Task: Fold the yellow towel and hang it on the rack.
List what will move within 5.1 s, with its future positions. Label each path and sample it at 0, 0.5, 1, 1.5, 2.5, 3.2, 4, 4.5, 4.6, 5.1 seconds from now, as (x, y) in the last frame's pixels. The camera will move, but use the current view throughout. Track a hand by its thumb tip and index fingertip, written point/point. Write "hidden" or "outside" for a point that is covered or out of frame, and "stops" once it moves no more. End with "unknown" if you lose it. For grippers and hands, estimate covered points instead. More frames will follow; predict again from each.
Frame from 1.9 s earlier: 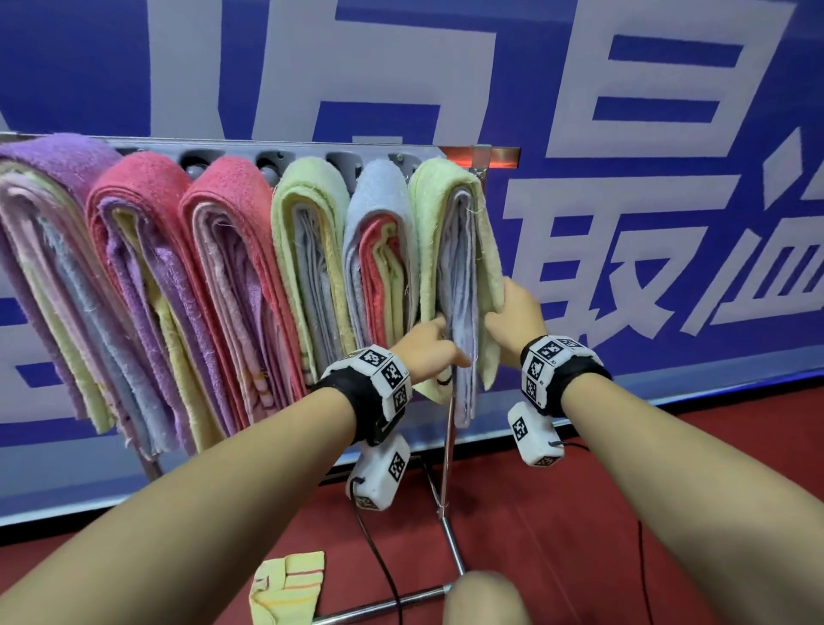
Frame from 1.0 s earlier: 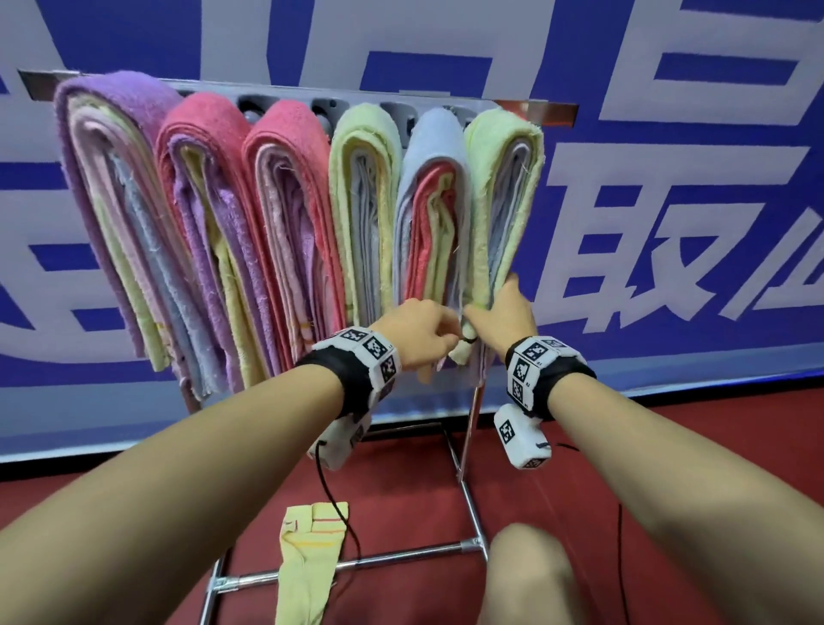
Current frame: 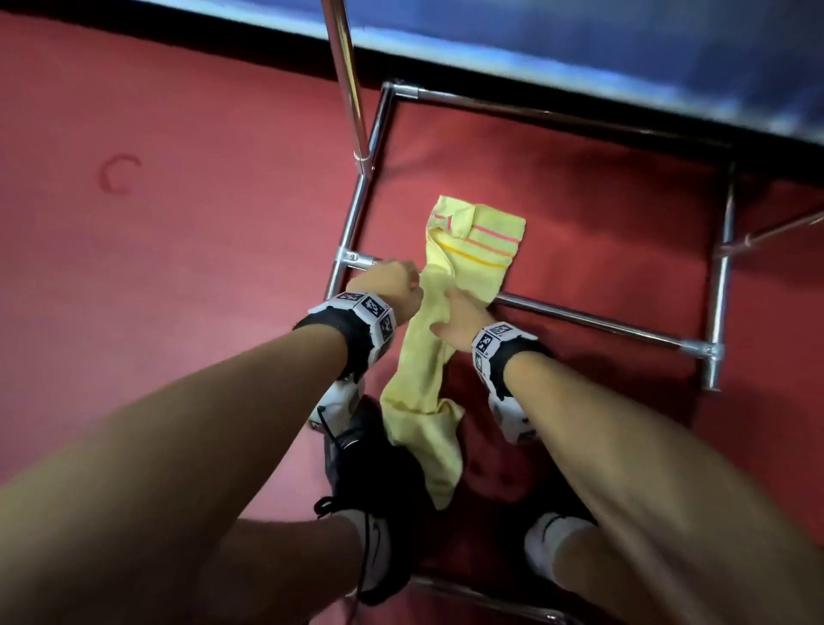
yellow towel with red and orange stripes: (426, 345) (418, 340) (422, 346) (484, 335) outside outside outside outside outside outside
left hand: (417, 287)/(413, 279) (410, 271)/(406, 269) (426, 262)/(408, 270) (525, 236)/(513, 237) unknown
right hand: (436, 325)/(451, 305) (427, 290)/(442, 295) (427, 280)/(427, 292) (524, 294)/(520, 302) unknown

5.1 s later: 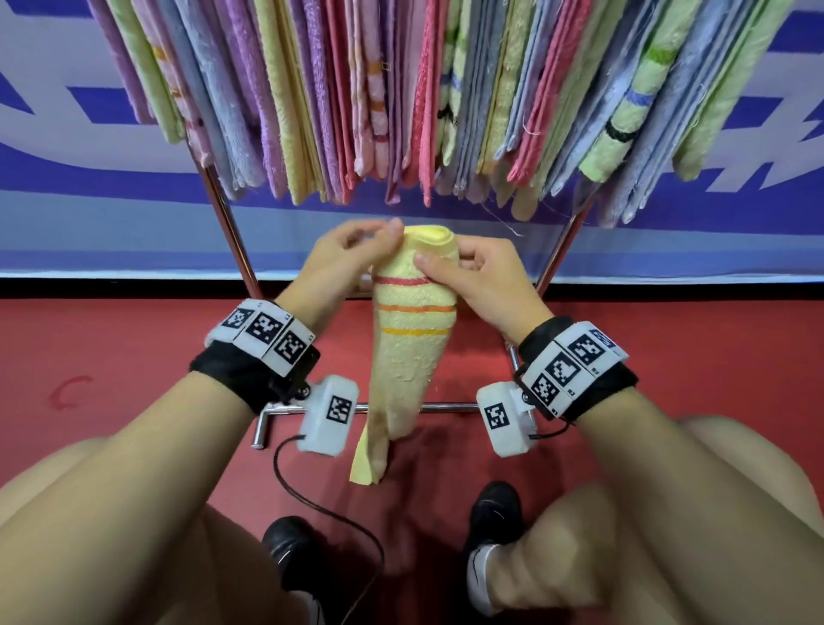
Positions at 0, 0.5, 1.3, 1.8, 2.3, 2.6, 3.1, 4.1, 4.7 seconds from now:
yellow towel with red and orange stripes: (408, 341) (427, 319) (435, 323) (445, 323) (422, 334) (419, 322) (434, 326) (423, 330) (408, 355)
left hand: (406, 232)/(400, 232) (411, 236)/(419, 244) (409, 271)/(401, 277) (433, 287)/(427, 299) (410, 259)/(407, 268) (421, 289)/(403, 304) (423, 297)/(423, 300) (408, 281)/(397, 273) (434, 273)/(428, 293)
right hand: (422, 263)/(417, 256) (428, 254)/(413, 254) (450, 233)/(448, 236) (472, 230)/(466, 226) (433, 265)/(407, 283) (435, 266)/(428, 264) (455, 255)/(441, 250) (435, 258)/(455, 283) (401, 314)/(396, 310)

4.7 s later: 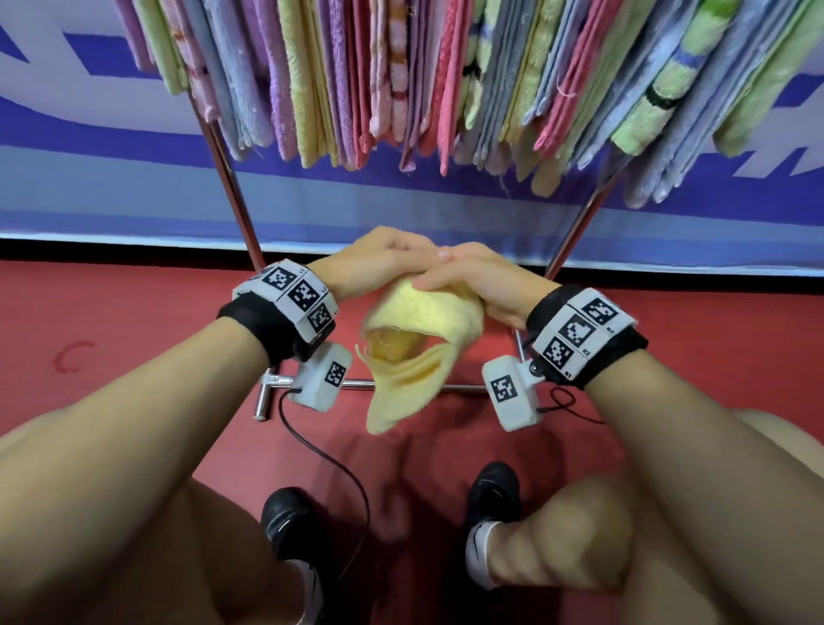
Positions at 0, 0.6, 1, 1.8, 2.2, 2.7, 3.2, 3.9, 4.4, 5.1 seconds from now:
yellow towel with red and orange stripes: (418, 332) outside outside outside outside outside outside outside outside outside
left hand: (449, 247)/(441, 268) outside unknown
right hand: (413, 289)/(407, 285) outside unknown

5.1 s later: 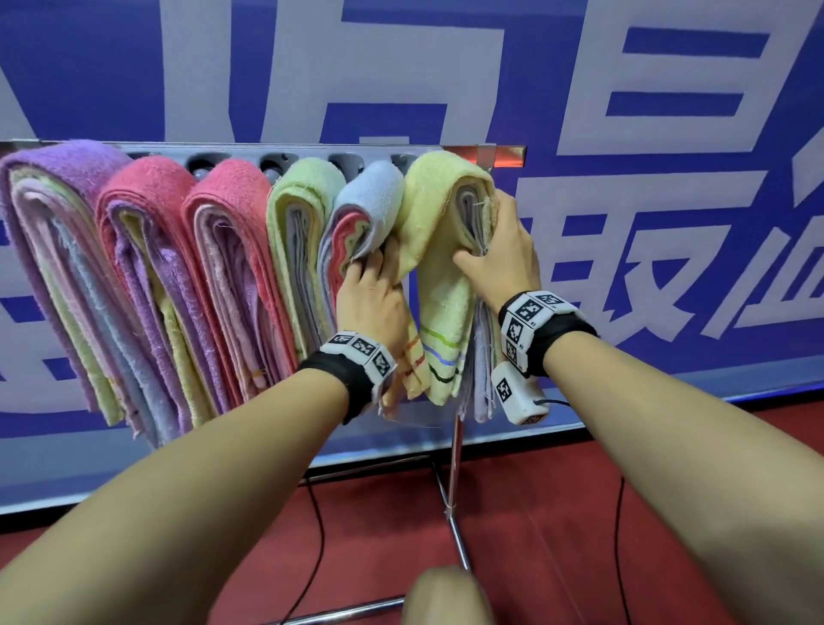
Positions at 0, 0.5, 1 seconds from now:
left hand: (407, 299)/(398, 276) (402, 320)/(391, 299) (425, 334)/(414, 309)
right hand: (461, 252)/(489, 196) (446, 278)/(488, 221) (442, 288)/(482, 246)

